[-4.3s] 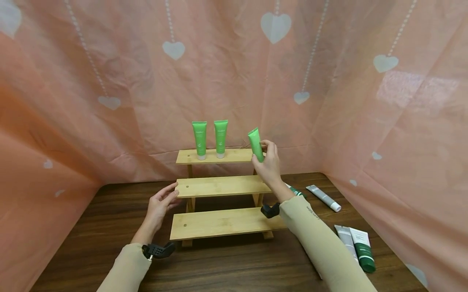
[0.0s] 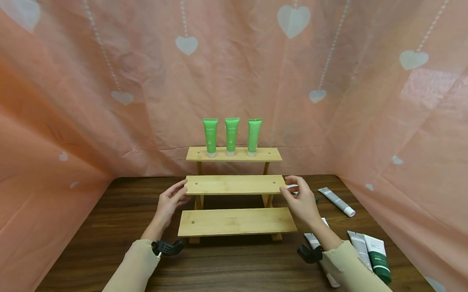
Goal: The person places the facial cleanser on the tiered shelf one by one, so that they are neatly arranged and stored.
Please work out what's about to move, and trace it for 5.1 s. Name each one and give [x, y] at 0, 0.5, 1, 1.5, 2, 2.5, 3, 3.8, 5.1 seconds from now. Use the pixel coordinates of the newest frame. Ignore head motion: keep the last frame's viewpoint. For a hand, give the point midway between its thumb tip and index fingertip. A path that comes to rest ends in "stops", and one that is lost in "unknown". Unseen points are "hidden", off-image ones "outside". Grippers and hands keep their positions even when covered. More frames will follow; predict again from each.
gray cleanser tube: [321, 258] [321, 258] [321, 258] [321, 258] [321, 258] [321, 257] [320, 255] [317, 238] [307, 219]
right hand: [288, 183] [305, 198] [312, 220] [320, 238] [326, 248] [320, 251] [318, 250] [319, 237] [310, 214]

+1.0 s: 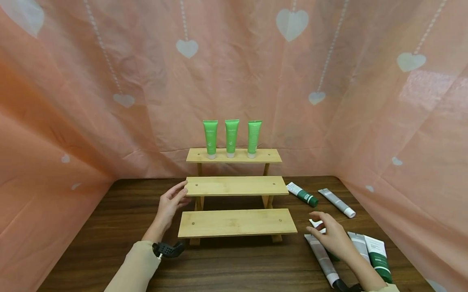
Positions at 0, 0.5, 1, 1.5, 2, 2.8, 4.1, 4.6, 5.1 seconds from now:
gray cleanser tube: [322, 259] [322, 259] [322, 259] [320, 257] [319, 255] [315, 238] [305, 218] [297, 209] [283, 198]
right hand: [312, 221] [320, 239] [326, 249] [320, 252] [318, 251] [318, 238] [310, 214] [302, 204] [287, 193]

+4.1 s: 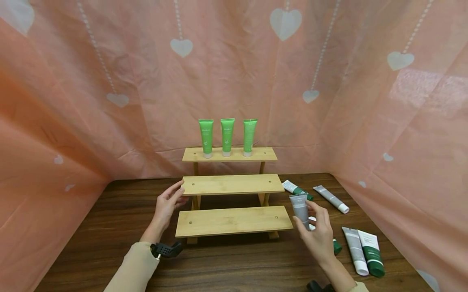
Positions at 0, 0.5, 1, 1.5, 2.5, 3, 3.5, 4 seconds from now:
gray cleanser tube: [301, 214] [293, 206] [279, 194] [257, 185] [217, 169] [207, 167] stops
right hand: [306, 211] [298, 201] [283, 190] [261, 181] [222, 162] [212, 159] [211, 162] [214, 166]

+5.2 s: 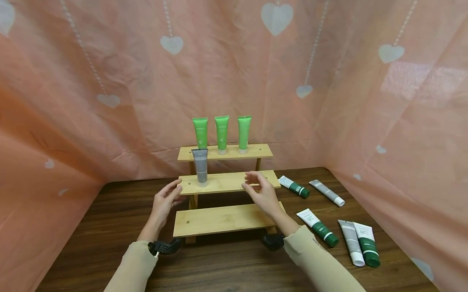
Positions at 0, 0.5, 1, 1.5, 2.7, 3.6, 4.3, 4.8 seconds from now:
gray cleanser tube: [352, 242] [352, 242] [352, 242] [352, 242] [353, 242] [350, 240] [347, 238] [345, 235]
right hand: [248, 180] [270, 192] [293, 203] [316, 213] [360, 236] [352, 238] [350, 235] [352, 232]

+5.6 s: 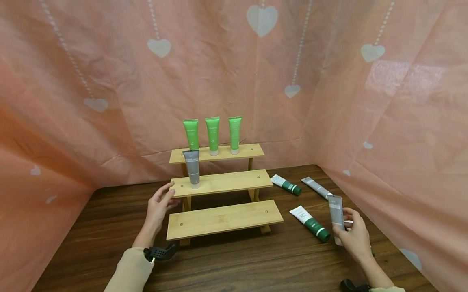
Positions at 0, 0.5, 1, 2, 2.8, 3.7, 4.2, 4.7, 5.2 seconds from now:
gray cleanser tube: [337, 218] [333, 213] [327, 207] [310, 201] [294, 194] [258, 181] [240, 172] [226, 166] [218, 167]
right hand: [343, 217] [340, 211] [332, 205] [316, 200] [301, 193] [265, 177] [247, 167] [233, 160] [225, 161]

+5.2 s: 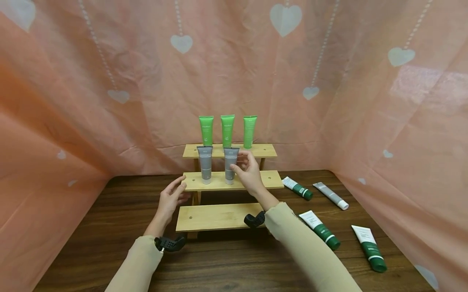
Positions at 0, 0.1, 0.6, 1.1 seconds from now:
right hand: [238, 160] [238, 159] [237, 161] [246, 166]

